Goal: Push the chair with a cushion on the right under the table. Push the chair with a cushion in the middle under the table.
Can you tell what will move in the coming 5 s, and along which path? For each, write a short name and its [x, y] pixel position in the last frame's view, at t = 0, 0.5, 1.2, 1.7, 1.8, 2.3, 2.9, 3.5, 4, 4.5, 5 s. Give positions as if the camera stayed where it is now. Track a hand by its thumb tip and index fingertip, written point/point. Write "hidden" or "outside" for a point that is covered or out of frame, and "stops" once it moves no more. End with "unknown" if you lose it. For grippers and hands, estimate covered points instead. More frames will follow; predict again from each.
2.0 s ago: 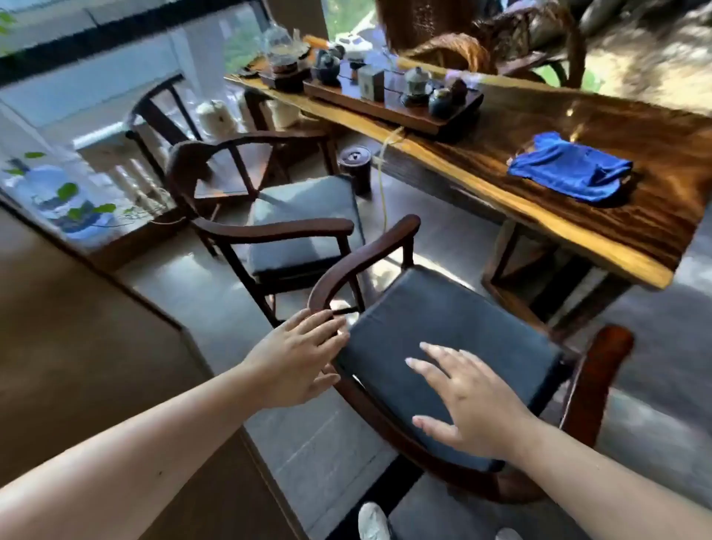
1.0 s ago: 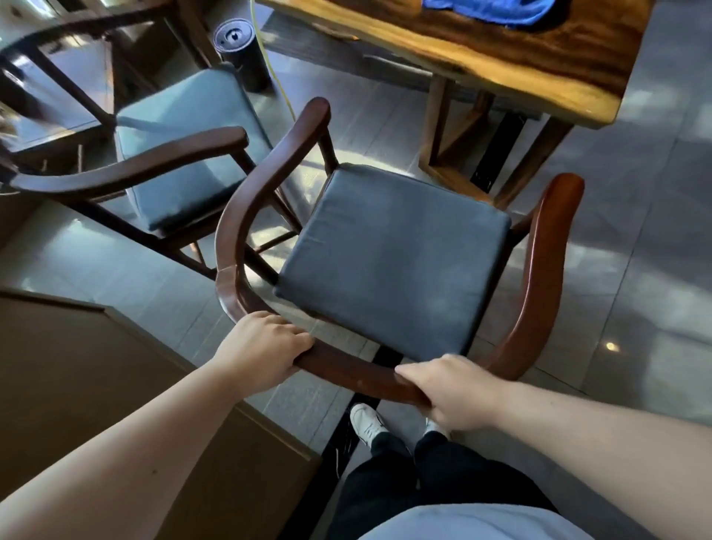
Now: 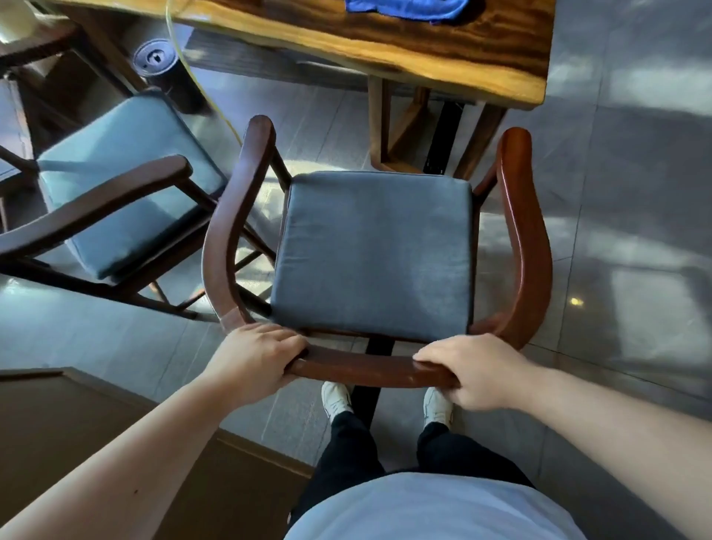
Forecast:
wooden armchair with blue cushion: [375, 258] [355, 239] [360, 233] [376, 224] [381, 221] [379, 221] [371, 208] [376, 176] stops
left hand: [300, 370]/[303, 351] [259, 324]/[260, 313] [318, 331]/[308, 315] [372, 312]/[361, 300] [384, 308]/[373, 294] [336, 289]/[317, 279] [302, 247]/[288, 237] [258, 266]/[241, 226] [48, 272]/[28, 239] outside [9, 247]/[7, 228]
right hand: [438, 384]/[417, 364] [368, 355]/[367, 343] [421, 335]/[415, 323] [476, 302]/[470, 296] [485, 294]/[479, 289] [482, 295]/[482, 292] [433, 278]/[436, 273] [313, 270]/[291, 220] [115, 240]/[92, 199] [57, 216]/[36, 189] [73, 226]/[60, 209]

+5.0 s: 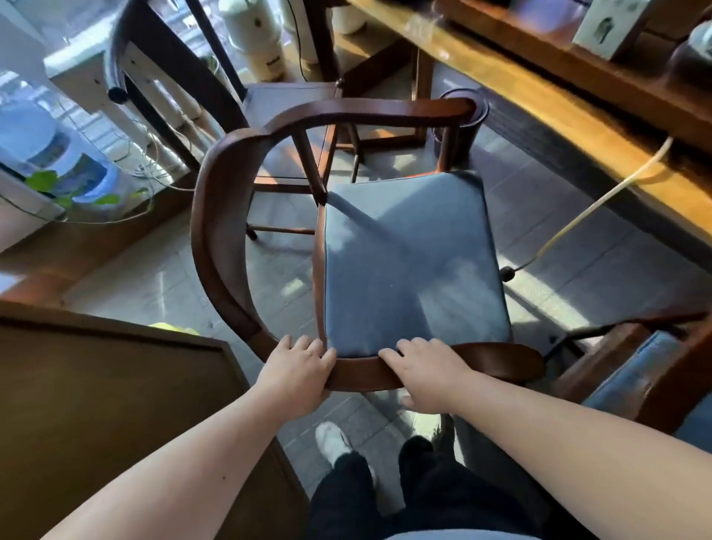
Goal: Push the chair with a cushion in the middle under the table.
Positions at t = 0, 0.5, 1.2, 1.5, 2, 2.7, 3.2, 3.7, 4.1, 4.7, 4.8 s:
wooden armchair with blue cushion: [403, 267] [404, 268] [431, 268] [424, 270] [423, 271] [463, 274] [464, 270] [466, 268] [473, 256] stops
left hand: [328, 383]/[330, 346] [316, 384]/[321, 358] [420, 414]/[419, 374] [334, 325]/[353, 295] [267, 322]/[285, 303] [383, 372]/[384, 349] [324, 305]/[338, 294] [322, 282]/[330, 271] [338, 262]/[353, 249] [336, 271]/[347, 256] [336, 272]/[351, 256]
right hand: [397, 394]/[388, 353] [410, 386]/[400, 361] [487, 421]/[469, 376] [390, 435]/[396, 387] [379, 429]/[389, 402] [528, 450]/[515, 420] [383, 397]/[409, 378] [386, 364]/[413, 376] [401, 339]/[431, 347] [404, 344]/[429, 345] [399, 340]/[426, 343]

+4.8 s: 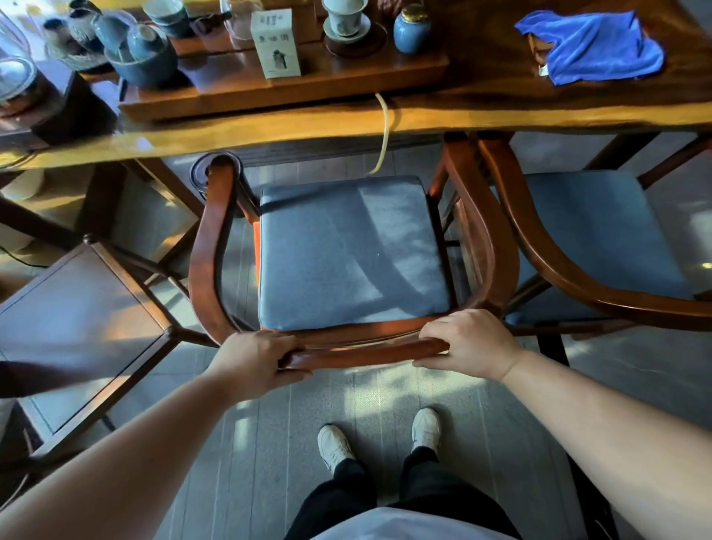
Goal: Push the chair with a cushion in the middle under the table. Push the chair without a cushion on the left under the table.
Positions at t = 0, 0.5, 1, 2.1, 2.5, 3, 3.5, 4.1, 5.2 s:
wooden armchair with blue cushion: [350, 256] [342, 264] [224, 265] stops
wooden chair without cushion: [76, 334] [76, 334] [76, 334] [76, 334] [76, 334] [76, 334] [78, 339] [97, 329] [114, 325]
left hand: [307, 374]/[300, 350] [297, 380]/[290, 354] [304, 372]/[282, 316] outside outside outside outside outside outside
right hand: [413, 359]/[418, 339] [397, 377]/[409, 352] [341, 362]/[340, 316] outside outside outside outside outside outside

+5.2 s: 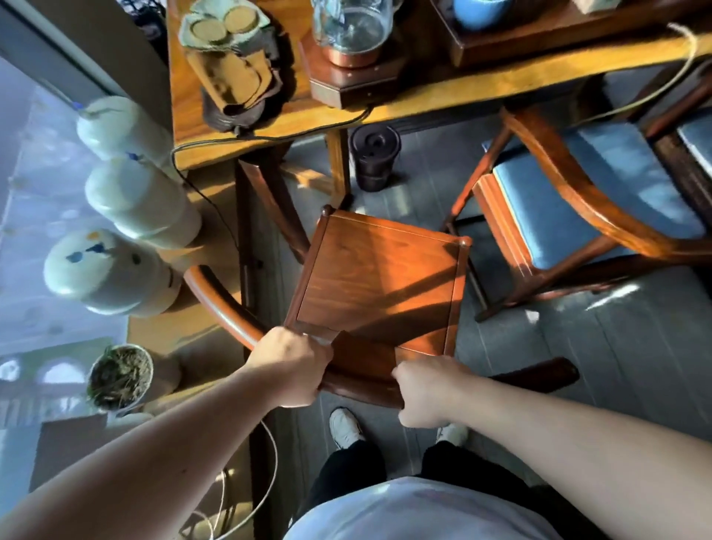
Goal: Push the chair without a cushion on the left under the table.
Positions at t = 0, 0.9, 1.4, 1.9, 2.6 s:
wooden chair without cushion: [378, 287] [407, 278] [412, 254] [399, 242] [398, 246]
left hand: [315, 371]/[320, 362] [399, 360]/[403, 353] [402, 313]/[409, 313] [393, 297]/[399, 296] [389, 300]/[392, 296]
right hand: [409, 408]/[406, 391] [555, 347]/[541, 338] [551, 304]/[535, 296] [539, 273]/[524, 268] [525, 286]/[519, 274]

